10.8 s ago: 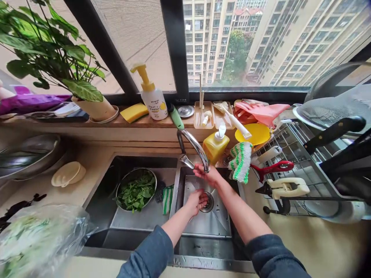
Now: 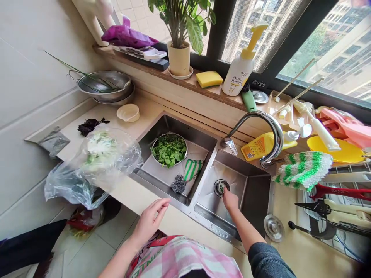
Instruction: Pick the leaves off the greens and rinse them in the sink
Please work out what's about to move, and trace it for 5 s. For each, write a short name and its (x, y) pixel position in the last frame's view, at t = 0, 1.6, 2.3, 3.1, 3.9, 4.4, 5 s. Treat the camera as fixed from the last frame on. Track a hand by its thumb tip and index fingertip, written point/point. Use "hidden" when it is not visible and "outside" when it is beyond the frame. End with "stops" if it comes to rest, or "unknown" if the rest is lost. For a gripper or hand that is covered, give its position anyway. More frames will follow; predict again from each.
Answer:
perforated metal drain strainer: (221, 188) hidden (47, 183) hidden (41, 219) (222, 193) (222, 187)
left hand: (166, 208)/(171, 201) outside/(9, 257) (4, 251)/(25, 242) (9, 240)/(29, 232) (49, 236)/(62, 230) (134, 232)/(140, 227) (152, 216)/(155, 213)

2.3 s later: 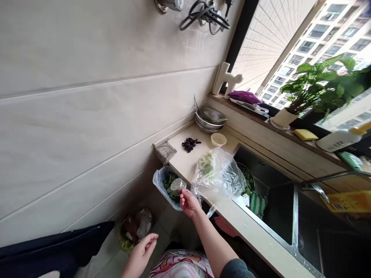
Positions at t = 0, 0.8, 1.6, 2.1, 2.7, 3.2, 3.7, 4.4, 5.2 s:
perforated metal drain strainer: (178, 186) hidden (212, 220) (312, 238) (302, 231) (299, 228) (299, 228) hidden hidden
round metal sink stopper: outside outside outside outside outside outside outside (290, 231) (298, 232)
left hand: (155, 242)/(158, 239) (163, 232)/(164, 229) (195, 238)/(196, 236) (271, 257)/(266, 253) (280, 244)/(273, 241) (274, 213)/(271, 213) (280, 214)/(275, 213) (275, 217)/(269, 214) (259, 196)/(250, 192)

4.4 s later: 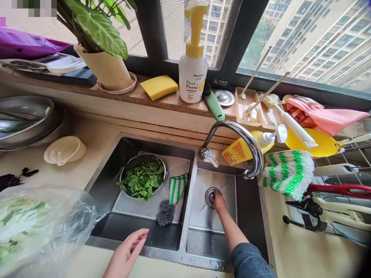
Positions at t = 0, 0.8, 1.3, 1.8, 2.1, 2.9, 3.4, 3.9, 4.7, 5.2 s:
metal colander bowl: (143, 176) (143, 176) (145, 175) (148, 174) (157, 189) (224, 196) (240, 207) (226, 208) (214, 210) (157, 189)
pile of leafy greens: (143, 178) (143, 178) (146, 177) (150, 176) (155, 194) (220, 214) (219, 221) stops
left hand: (145, 240)/(149, 232) (130, 217)/(130, 209) unknown
right hand: (213, 199)/(214, 194) (213, 169)/(216, 165) (200, 152)/(210, 159) (189, 157)/(196, 151) (151, 193)/(150, 191) (257, 243)/(252, 241) (265, 251)/(259, 249) (265, 251)/(258, 246) (225, 223)/(222, 221) (235, 203)/(233, 205)

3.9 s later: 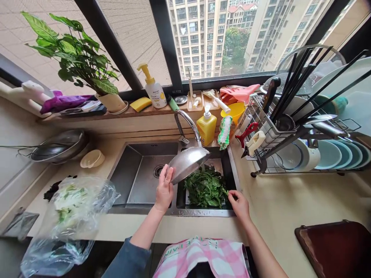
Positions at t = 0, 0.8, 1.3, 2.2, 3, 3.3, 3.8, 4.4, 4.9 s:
metal colander bowl: (188, 163) (188, 172) (150, 168) (156, 181) stops
left hand: (169, 182)/(171, 170) (167, 187)/(164, 170) (142, 187)/(129, 178) (191, 160)/(193, 160) (177, 178)/(179, 175) (179, 187)/(181, 185) (182, 192)/(186, 191) (170, 204)/(173, 198) (158, 229)/(162, 222)
right hand: (229, 193)/(228, 194) (197, 179)/(196, 179) (206, 168)/(205, 170) (196, 163)/(195, 165) (211, 184)/(205, 181) (212, 168)/(210, 162) (208, 185)/(205, 180) (188, 183)/(189, 184) (154, 228)/(151, 228)

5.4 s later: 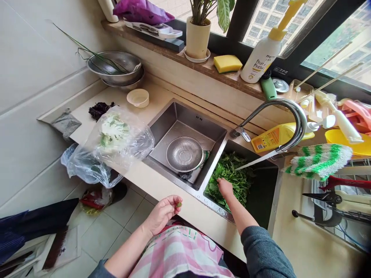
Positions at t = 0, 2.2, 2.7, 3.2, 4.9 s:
pile of leafy greens: (230, 180) (230, 190) (228, 182) (232, 181) (228, 179)

